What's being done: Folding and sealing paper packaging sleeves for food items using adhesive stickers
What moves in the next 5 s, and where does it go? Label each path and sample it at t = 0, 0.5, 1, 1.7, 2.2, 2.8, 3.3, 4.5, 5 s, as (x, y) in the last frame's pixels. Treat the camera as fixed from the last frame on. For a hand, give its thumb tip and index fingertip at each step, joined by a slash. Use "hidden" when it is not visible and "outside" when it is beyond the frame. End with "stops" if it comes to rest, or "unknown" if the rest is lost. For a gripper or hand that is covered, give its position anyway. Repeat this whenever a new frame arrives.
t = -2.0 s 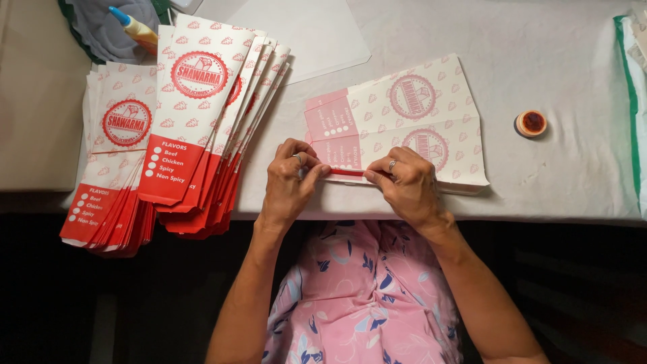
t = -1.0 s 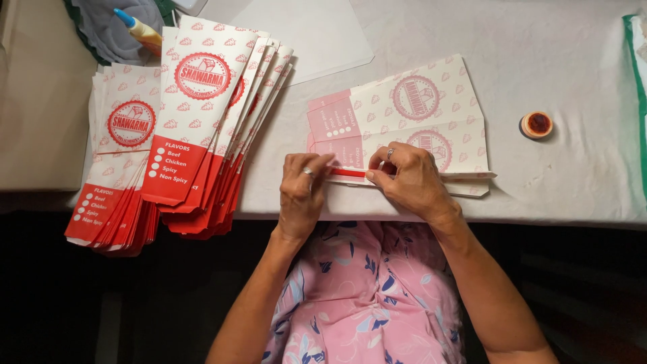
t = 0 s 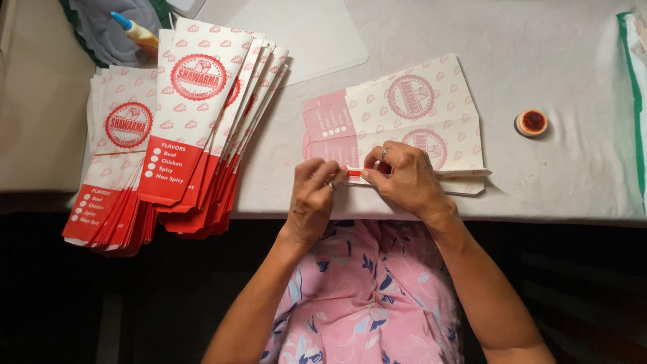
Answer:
small round orange cap: (532, 123) (532, 123) (532, 123) (532, 123) (532, 123) (532, 123) (535, 121) (481, 181) (454, 180)
left hand: (337, 175)/(344, 174) (355, 197)/(366, 171) (382, 214)/(383, 171) (382, 231)/(385, 171) (374, 225)/(384, 170) (373, 222)/(381, 169) (347, 198)/(384, 172) (362, 212)/(379, 171) (370, 215)/(354, 167)
right hand: (366, 172)/(368, 168) (396, 173)/(401, 173) (398, 175)/(400, 170) (420, 177)/(423, 170) (439, 176)/(447, 178) (454, 178)/(470, 167) (518, 129)/(538, 124) (465, 191)/(472, 176) (442, 187)/(448, 172)

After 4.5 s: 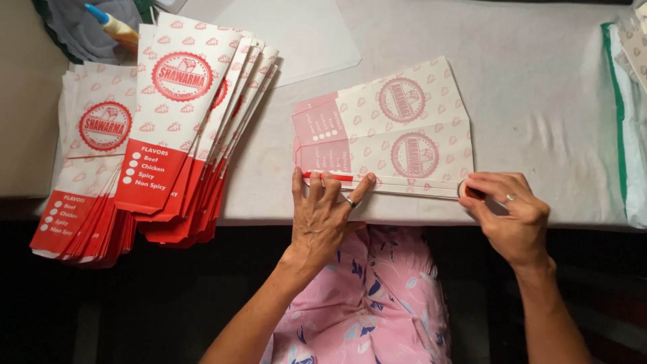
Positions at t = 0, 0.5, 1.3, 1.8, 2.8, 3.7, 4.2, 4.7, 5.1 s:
small round orange cap: (471, 190) (445, 190) (345, 181) (321, 176) (277, 167) stops
left hand: (352, 220)/(370, 179) (360, 222)/(345, 175) (368, 227)/(352, 172) (366, 186)/(361, 175) (286, 173)/(277, 154) (376, 209)/(374, 191) (377, 200)/(371, 177) stops
right hand: (455, 200)/(462, 185) (433, 196)/(439, 180) (361, 200)/(369, 170) (387, 195)/(386, 188) (385, 194)/(386, 186) (385, 183)/(392, 183) (382, 174)/(393, 183) (372, 79)/(370, 84) (381, 103)/(389, 102)

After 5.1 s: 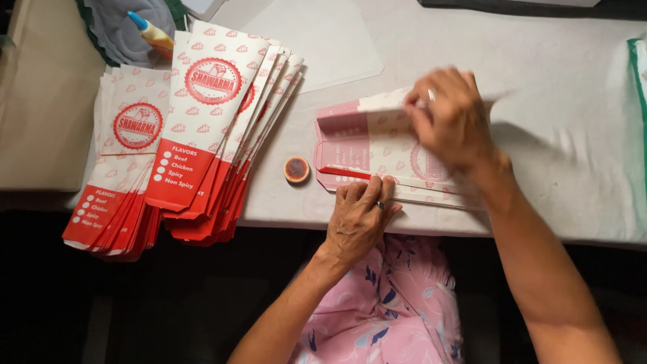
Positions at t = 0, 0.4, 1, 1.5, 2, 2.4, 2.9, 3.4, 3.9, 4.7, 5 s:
red and white shawarma paper sleeve: (402, 145) (411, 158) stops
left hand: (401, 202)/(391, 177) (398, 199)/(393, 180) (353, 170)/(355, 175) (354, 169)/(355, 175) (353, 171)/(360, 175) (360, 179)/(366, 185) (369, 174)/(376, 176) (372, 180)/(374, 192) (381, 176)/(384, 178) (433, 225)/(418, 178) (429, 223)/(415, 186)
right hand: (406, 108)/(414, 108) (400, 177)/(403, 179) (406, 179)/(408, 182) (467, 190)/(466, 191) (469, 188)/(468, 184) (471, 189)/(472, 188) (484, 187)/(463, 186) (483, 184)/(458, 185) (483, 186)/(457, 184) (443, 198)/(444, 187) (334, 177)/(334, 167)

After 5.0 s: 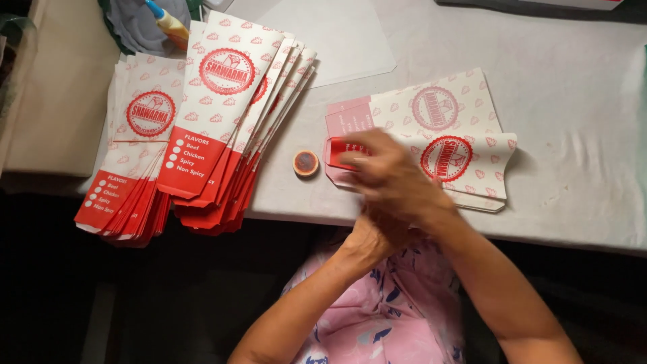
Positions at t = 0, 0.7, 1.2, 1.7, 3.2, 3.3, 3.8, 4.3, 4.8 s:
red and white shawarma paper sleeve: (423, 157) (422, 156) (420, 159) (425, 154) (426, 160) (426, 161) (405, 141) (217, 115) (226, 116)
red and white shawarma paper sleeve: (414, 116) (414, 116) (414, 116) (414, 116) (414, 116) (414, 116) (414, 116) (414, 116) (422, 139)
small round orange cap: (305, 164) hidden hidden (334, 150) (482, 194) (511, 201) (570, 193) (582, 185) (587, 189)
left hand: (436, 223)/(423, 186) (433, 237)/(431, 201) (434, 237)/(442, 181) (436, 227)/(429, 197) (402, 193)/(439, 178) (405, 184)/(438, 177) (367, 129)/(396, 112) (264, 143)/(195, 113) (262, 148)/(210, 120)
right hand: (343, 174)/(343, 164) (369, 152)/(363, 139) (445, 151)/(439, 136) (340, 158)/(332, 147) (482, 197)/(483, 185) (505, 200)/(507, 191) (561, 190)/(586, 178) (575, 184)/(585, 177) (447, 203)/(454, 191)

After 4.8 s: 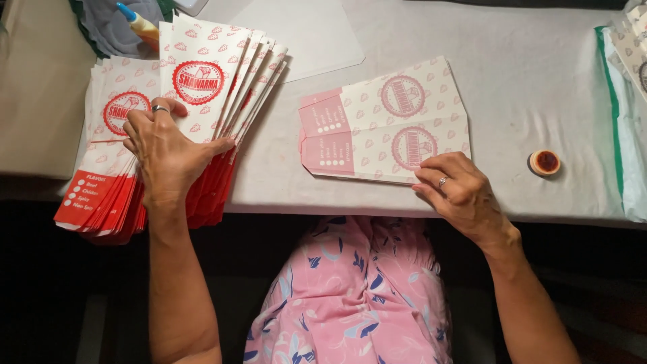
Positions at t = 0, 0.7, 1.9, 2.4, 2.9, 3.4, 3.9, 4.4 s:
left hand: (234, 142)/(180, 116) (257, 136)/(183, 81) (353, 165)/(349, 169) (337, 171)/(334, 168) (320, 164)/(313, 168) (323, 159)/(312, 166) (320, 159)/(322, 162) (334, 185)/(345, 164)
right hand: (414, 184)/(419, 172) (415, 183)/(419, 175) (391, 178)/(394, 173) (354, 174)/(360, 175) (354, 169)/(362, 173) (357, 168)/(360, 165) (361, 169)/(361, 164) (389, 169)/(394, 170)

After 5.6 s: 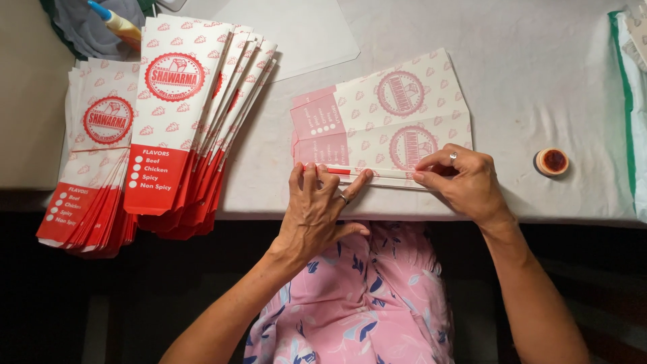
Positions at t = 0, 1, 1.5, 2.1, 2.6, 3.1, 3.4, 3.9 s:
small round orange cap: (552, 162) (552, 162) (486, 162) (429, 179) (448, 182) (373, 177) (337, 166) hidden
left hand: (371, 234)/(370, 170) (369, 225)/(370, 169) (356, 206)/(371, 170) (336, 201)/(369, 171) (358, 218)/(367, 173) (362, 220)/(351, 159) (357, 206)/(352, 160) (381, 181)/(374, 163)
right hand: (413, 175)/(415, 167) (479, 175)/(478, 169) (474, 166)/(482, 153) (423, 186)/(422, 174) (433, 187)/(437, 170) (365, 190)/(380, 145) (344, 175)/(345, 133) (387, 187)/(392, 177)

